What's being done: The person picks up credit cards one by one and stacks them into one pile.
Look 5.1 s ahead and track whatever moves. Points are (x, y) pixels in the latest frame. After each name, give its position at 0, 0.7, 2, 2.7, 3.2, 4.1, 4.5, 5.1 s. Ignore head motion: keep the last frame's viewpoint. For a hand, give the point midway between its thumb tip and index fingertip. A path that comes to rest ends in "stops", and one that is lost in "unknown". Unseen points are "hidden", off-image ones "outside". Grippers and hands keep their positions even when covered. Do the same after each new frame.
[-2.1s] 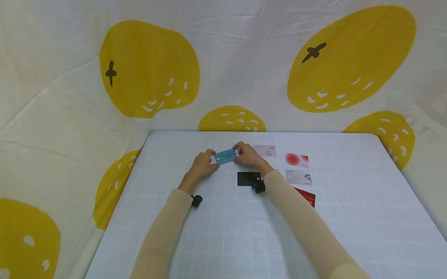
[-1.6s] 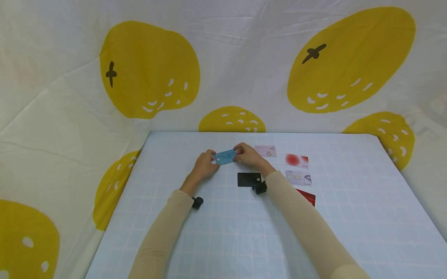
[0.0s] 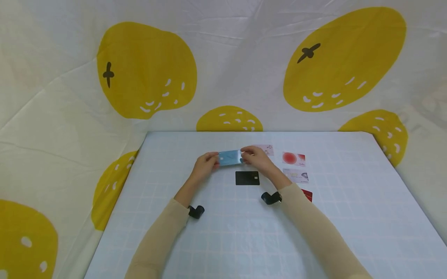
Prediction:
blue VIP card: (230, 158) (241, 166) (248, 176) stops
left hand: (216, 156) (227, 163) (236, 173) stops
right hand: (241, 153) (253, 161) (259, 174) stops

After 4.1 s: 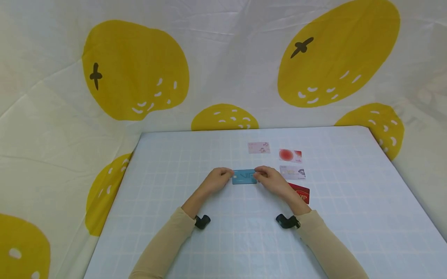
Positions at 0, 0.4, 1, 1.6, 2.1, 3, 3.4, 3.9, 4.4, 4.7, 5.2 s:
left hand: (232, 173) (232, 173) (232, 173) (231, 167) (238, 152) (249, 146) (249, 148) (249, 147) (249, 147) (248, 145) (246, 143)
right hand: (254, 174) (254, 174) (254, 174) (255, 172) (262, 156) (267, 145) (267, 147) (268, 147) (268, 146) stops

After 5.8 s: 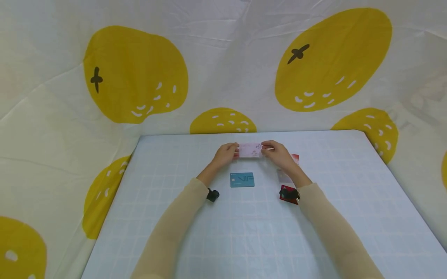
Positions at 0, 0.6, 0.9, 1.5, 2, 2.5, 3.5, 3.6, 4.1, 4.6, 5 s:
pale pink floral card: (250, 150) (243, 160) (240, 165) (240, 173) (241, 177) stops
left hand: (237, 145) (229, 155) (227, 161) (227, 169) (227, 174) stops
right hand: (262, 147) (256, 156) (254, 161) (252, 169) (252, 173) stops

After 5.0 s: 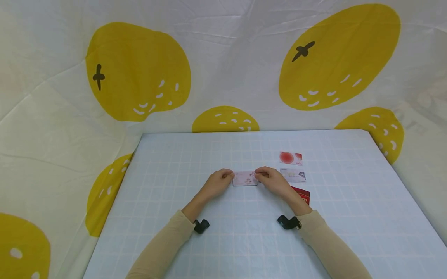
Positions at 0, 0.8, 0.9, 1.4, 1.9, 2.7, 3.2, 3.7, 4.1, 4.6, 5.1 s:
white card with red circle: (291, 158) (291, 158) (291, 158) (291, 158) (291, 158) (292, 158) (292, 157) (292, 156) (292, 156) (289, 153) (283, 151)
left hand: (232, 174) (245, 163) (250, 162) (270, 155) (278, 152) (279, 156) (280, 156) (281, 155) (282, 155) (280, 152) (272, 150)
right hand: (255, 176) (264, 168) (267, 166) (285, 156) (302, 151) (302, 158) (302, 159) (302, 158) (302, 157) (300, 154) (294, 150)

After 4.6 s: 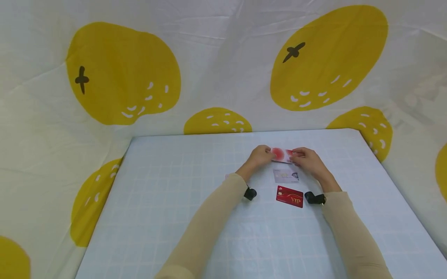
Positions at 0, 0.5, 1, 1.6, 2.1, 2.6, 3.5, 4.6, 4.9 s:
white card with red circle: (281, 155) (276, 153) (265, 153) (252, 159) (240, 166) (236, 173) (236, 179) stops
left hand: (273, 153) (265, 151) (255, 152) (241, 158) (229, 166) (225, 173) (225, 180) stops
right hand: (293, 154) (287, 151) (277, 150) (264, 154) (254, 161) (249, 168) (248, 175) stops

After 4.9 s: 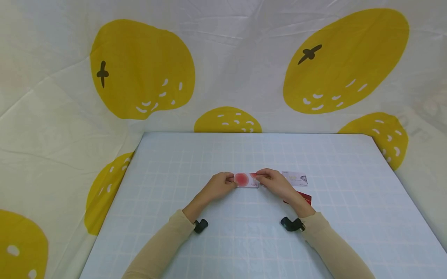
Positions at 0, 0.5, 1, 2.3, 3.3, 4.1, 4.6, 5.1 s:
left hand: (235, 182) (235, 181) (235, 181) (263, 171) (287, 174) (285, 177) stops
right hand: (256, 177) (256, 177) (256, 177) (279, 170) (305, 170) (306, 176) (305, 180) (306, 180)

